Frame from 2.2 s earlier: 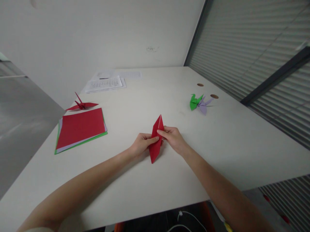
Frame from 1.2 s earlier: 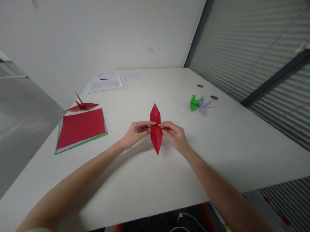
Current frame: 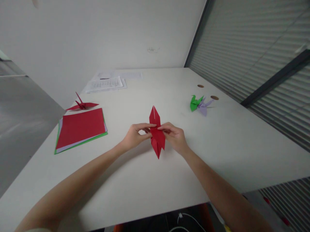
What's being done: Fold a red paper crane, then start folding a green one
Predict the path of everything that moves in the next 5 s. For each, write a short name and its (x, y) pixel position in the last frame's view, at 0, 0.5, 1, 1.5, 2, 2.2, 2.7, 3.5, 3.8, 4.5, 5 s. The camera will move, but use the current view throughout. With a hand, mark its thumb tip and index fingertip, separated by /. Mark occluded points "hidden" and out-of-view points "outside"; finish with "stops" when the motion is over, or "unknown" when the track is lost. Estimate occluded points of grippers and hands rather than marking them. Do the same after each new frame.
partly folded red paper crane: (156, 132) (157, 133) (154, 138) (154, 142) stops
left hand: (155, 134)/(157, 126) (154, 134)/(157, 130) (151, 137)/(154, 135) (151, 142)/(150, 142) (152, 141)/(150, 141) (152, 140)/(149, 142) (150, 137)/(149, 123) (150, 136)/(148, 132) (150, 136)/(151, 129) (154, 144)/(156, 138) (155, 148)/(157, 138)
right hand: (160, 132)/(158, 130) (161, 133)/(159, 130) (157, 135)/(153, 138) (157, 143)/(154, 142) (156, 142)/(154, 141) (154, 138)/(156, 141) (154, 134)/(156, 137) (154, 133)/(156, 136) (154, 132)/(156, 135) (157, 137)/(159, 137) (156, 138)/(158, 136)

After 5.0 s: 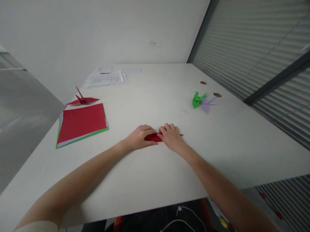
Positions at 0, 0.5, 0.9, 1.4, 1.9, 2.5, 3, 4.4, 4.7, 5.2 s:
partly folded red paper crane: (155, 137) (156, 134) (161, 131) (157, 135) (158, 134) (157, 135) (155, 140) (159, 133) stops
left hand: (157, 144)/(158, 135) (153, 135)/(152, 131) (154, 125)/(145, 112) (156, 124)/(156, 125) (160, 129)/(157, 128) (158, 125)/(156, 126) (154, 121)/(157, 125) (160, 128)/(154, 133) stops
right hand: (158, 134)/(160, 132) (159, 132)/(160, 132) (160, 125)/(164, 126) (156, 130)/(157, 128) (158, 128)/(161, 129) (157, 129)/(159, 131) (153, 134)/(155, 135) (158, 127)/(159, 138) (158, 127)/(162, 139) (160, 126)/(167, 136)

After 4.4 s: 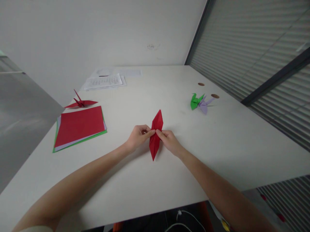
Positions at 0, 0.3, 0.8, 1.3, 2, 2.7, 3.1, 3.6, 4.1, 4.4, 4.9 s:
partly folded red paper crane: (156, 135) (156, 136) (156, 136) (158, 133) (154, 136) (158, 132) (156, 125) (156, 121) (156, 122) (152, 125) (152, 132)
left hand: (157, 130)/(152, 136) (157, 131)/(151, 137) (157, 131)/(153, 136) (160, 133)/(162, 137) (153, 125)/(152, 124) (155, 133)/(157, 130) (155, 132)/(155, 132) (156, 129)/(155, 131) (156, 129)/(154, 120) (156, 129)/(154, 125) (154, 127)/(152, 129)
right hand: (156, 130)/(157, 140) (156, 130)/(160, 141) (157, 129)/(165, 139) (155, 134)/(161, 141) (160, 133)/(155, 129) (161, 132)/(158, 129) (160, 132)/(157, 130) (158, 128)/(159, 127) (158, 128)/(162, 125) (155, 132)/(157, 126) (152, 132)/(156, 136)

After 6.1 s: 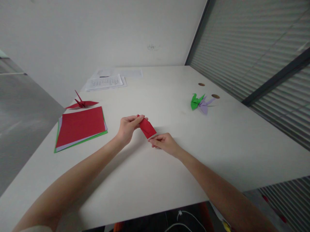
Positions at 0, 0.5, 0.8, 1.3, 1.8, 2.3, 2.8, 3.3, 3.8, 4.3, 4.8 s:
partly folded red paper crane: (148, 129) (149, 131) (151, 132) (151, 132) (150, 132) (150, 131) (149, 131) (155, 125) stops
left hand: (145, 116)/(145, 120) (149, 118)/(149, 122) (151, 121)/(150, 125) (149, 120)/(149, 125) (149, 120)/(148, 124) (149, 119)/(148, 123) (148, 118)/(147, 123) (158, 131)/(156, 136) (157, 133)/(154, 137) (158, 131)/(154, 135) (157, 131)/(154, 132)
right hand: (149, 140)/(150, 145) (153, 134)/(155, 145) (147, 140)/(149, 147) (147, 139)/(147, 146) (152, 135)/(149, 148) (148, 138)/(148, 146) (152, 134)/(149, 145) (158, 128)/(156, 141) (157, 130)/(164, 141) (161, 126)/(161, 138) (157, 129)/(157, 133)

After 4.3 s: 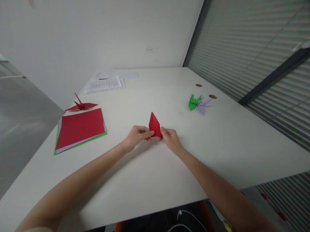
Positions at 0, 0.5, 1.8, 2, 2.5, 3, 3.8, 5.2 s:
partly folded red paper crane: (155, 127) (154, 126) (152, 127) (153, 127) (153, 128) (152, 129) (151, 131) (156, 141)
left hand: (157, 132)/(153, 135) (156, 132)/(153, 133) (156, 134)/(152, 131) (156, 132)/(154, 129) (155, 131)/(152, 131) (154, 131)/(151, 130) (155, 130)/(153, 129) (160, 136)/(158, 141)
right hand: (160, 127)/(160, 139) (156, 130)/(157, 134) (156, 134)/(155, 136) (156, 134)/(154, 133) (157, 131)/(156, 131) (156, 131)/(156, 126) (156, 132)/(154, 132) (157, 131)/(157, 132)

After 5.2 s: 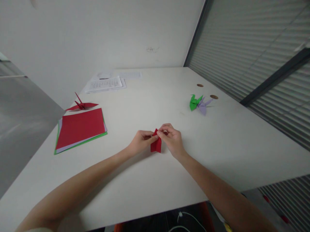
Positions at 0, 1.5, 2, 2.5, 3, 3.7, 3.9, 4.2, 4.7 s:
partly folded red paper crane: (156, 142) (153, 134) (153, 134) (154, 131) stops
left hand: (161, 136)/(159, 142) (150, 123)/(152, 125) (150, 124)/(150, 123) (153, 127)/(150, 122) (154, 130)/(152, 127) (157, 133)/(154, 132) (156, 133)/(153, 131) (156, 133)/(153, 131) (158, 135)/(154, 132)

